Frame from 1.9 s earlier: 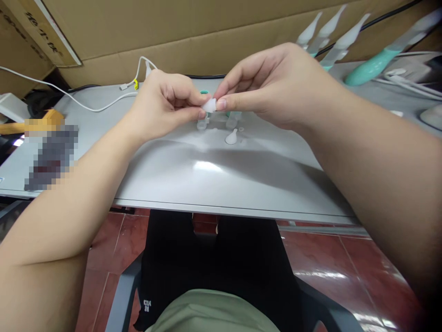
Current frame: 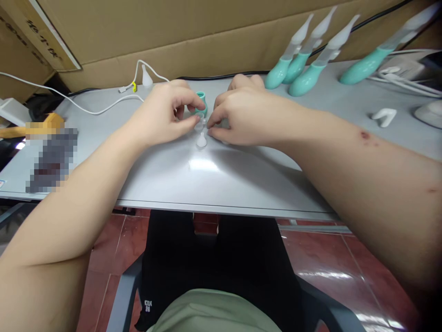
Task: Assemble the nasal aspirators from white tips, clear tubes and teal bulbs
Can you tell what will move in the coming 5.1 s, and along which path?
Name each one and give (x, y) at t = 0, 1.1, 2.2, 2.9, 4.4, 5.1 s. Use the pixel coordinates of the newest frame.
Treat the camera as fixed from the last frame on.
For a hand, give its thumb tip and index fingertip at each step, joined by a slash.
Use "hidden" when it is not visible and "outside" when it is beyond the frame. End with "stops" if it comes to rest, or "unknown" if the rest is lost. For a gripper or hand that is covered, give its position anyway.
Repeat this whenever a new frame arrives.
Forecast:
clear tube: (201, 125) (201, 105) (202, 104) (204, 104) (201, 125) (201, 123)
left hand: (194, 118)/(203, 114) (209, 106)/(204, 96) (215, 105)/(210, 94) (215, 105)/(210, 95) (189, 121)/(203, 110) (190, 112)/(206, 92)
right hand: (204, 132)/(211, 138) (216, 98)/(210, 98) (199, 108)/(209, 98) (200, 114)/(214, 99) (202, 132)/(200, 133) (201, 121)/(202, 126)

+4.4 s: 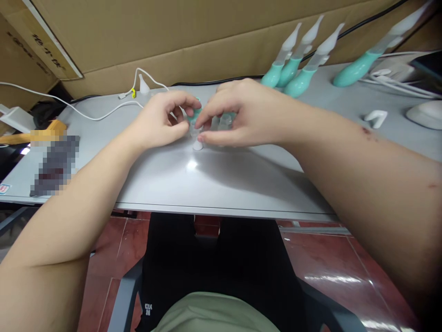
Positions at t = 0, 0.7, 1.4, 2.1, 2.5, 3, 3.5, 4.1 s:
clear tube: (196, 130) (196, 127) (202, 117) (204, 97) (206, 103) (203, 104) (200, 113) (192, 98)
teal bulb: (195, 116) (195, 116) (192, 109) (189, 111) (187, 115) (185, 114) (184, 120) (175, 107)
left hand: (186, 126)/(198, 115) (187, 117)/(201, 98) (196, 113)/(201, 96) (207, 107)/(197, 114) (208, 112)/(194, 118) (205, 111)/(192, 118) (204, 120)/(196, 122) (195, 103)/(191, 105)
right hand: (198, 137)/(196, 137) (197, 126)/(197, 131) (199, 119)/(202, 116) (199, 100)/(214, 90) (211, 105)/(200, 105) (191, 111)/(198, 106) (193, 116)/(195, 113) (196, 136)/(199, 139)

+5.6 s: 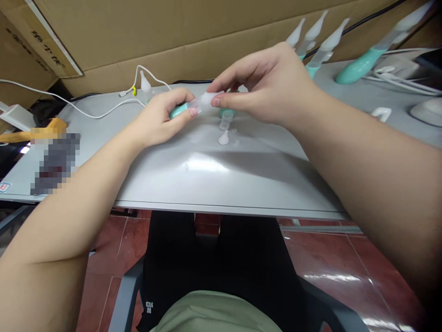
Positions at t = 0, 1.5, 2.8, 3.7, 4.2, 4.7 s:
white cone tip: (207, 101) (210, 110) (210, 115) (207, 90) (182, 78) (177, 75)
clear tube: (196, 105) (198, 112) (200, 117) (200, 103) (185, 93) (179, 90)
teal bulb: (180, 112) (181, 117) (183, 121) (187, 124) (188, 111) (181, 105)
left hand: (206, 109)/(190, 115) (187, 119)/(190, 120) (200, 120)/(191, 127) (214, 99)/(199, 116) (198, 92)/(191, 93) (199, 108)/(189, 48)
right hand: (215, 104)/(204, 98) (215, 110)/(206, 116) (202, 123)/(208, 118) (203, 91)/(208, 88) (223, 69)/(207, 59) (250, 108)/(246, 106)

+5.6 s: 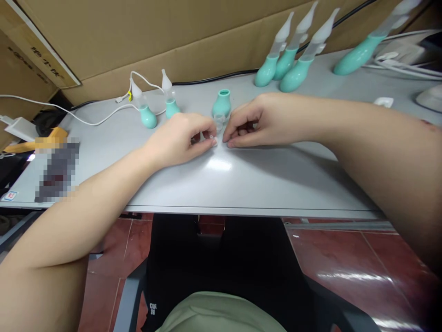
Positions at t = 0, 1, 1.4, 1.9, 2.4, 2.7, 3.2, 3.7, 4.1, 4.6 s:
white cone tip: (219, 142) (211, 123) (211, 123) (211, 121) (211, 124) (211, 127) (212, 132) (212, 128) (205, 132) (210, 139)
left hand: (206, 140)/(210, 143) (223, 118)/(212, 114) (222, 121)/(215, 128) (223, 120)/(214, 122) (225, 124)/(213, 122) (226, 128)/(212, 130) (224, 133)/(212, 136) (224, 130)/(215, 129) (201, 134)/(212, 131) (215, 116)/(218, 110)
right hand: (219, 146)/(225, 142) (210, 121)/(218, 111) (215, 120)/(212, 117) (205, 119)/(215, 117) (199, 125)/(216, 121) (194, 129)/(216, 121) (196, 134)/(217, 125) (196, 131)/(219, 122) (219, 116)/(233, 111) (227, 129)/(227, 129)

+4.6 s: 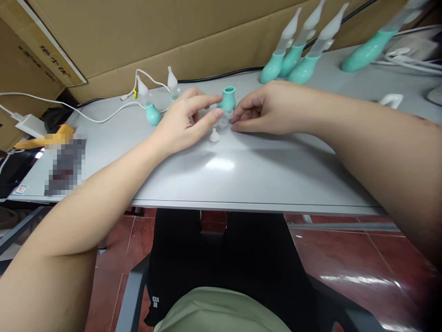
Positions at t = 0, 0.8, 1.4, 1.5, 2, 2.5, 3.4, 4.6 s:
clear tube: (223, 120) (213, 116) (219, 112) (219, 112) (220, 114) (220, 117) (218, 105) (211, 99)
left hand: (220, 113)/(223, 107) (213, 112)/(208, 117) (222, 112)/(213, 115) (220, 111)/(213, 116) (224, 113)/(215, 116) (220, 115)/(216, 120) (232, 100)/(209, 107) (213, 95)/(210, 84)
right hand: (232, 127)/(232, 127) (217, 118)/(228, 113) (212, 117)/(226, 107) (212, 117)/(228, 105) (208, 120)/(229, 108) (211, 123)/(227, 111) (200, 121)/(219, 109) (208, 114)/(212, 115)

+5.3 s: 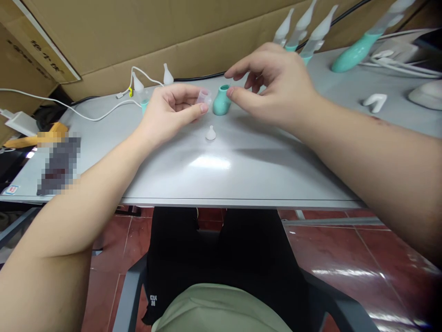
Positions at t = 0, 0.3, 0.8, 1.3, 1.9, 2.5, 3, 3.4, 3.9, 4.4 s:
clear tube: (204, 100) (209, 96) (227, 78) (231, 81) (242, 62) (221, 91) (218, 109) (217, 111) (216, 113) (216, 120)
teal bulb: (222, 101) (222, 101) (222, 101) (222, 101) (215, 90) (195, 100) (195, 111) (196, 113) (195, 115) (197, 121)
left hand: (217, 104)/(206, 97) (225, 100)/(210, 96) (216, 107)/(209, 89) (216, 115)/(208, 103) (225, 100)/(211, 89) (211, 93)/(204, 102) (211, 112)/(198, 111) (213, 116)/(199, 113) (217, 122)/(202, 114) (210, 130)/(206, 120)
right hand: (218, 98)/(222, 84) (215, 102)/(209, 87) (210, 84)/(225, 79) (214, 95)/(227, 82) (212, 76)/(240, 62) (207, 97)/(217, 100) (205, 117)/(226, 116) (201, 124)/(227, 118) (213, 124)/(229, 118) (212, 128)/(224, 126)

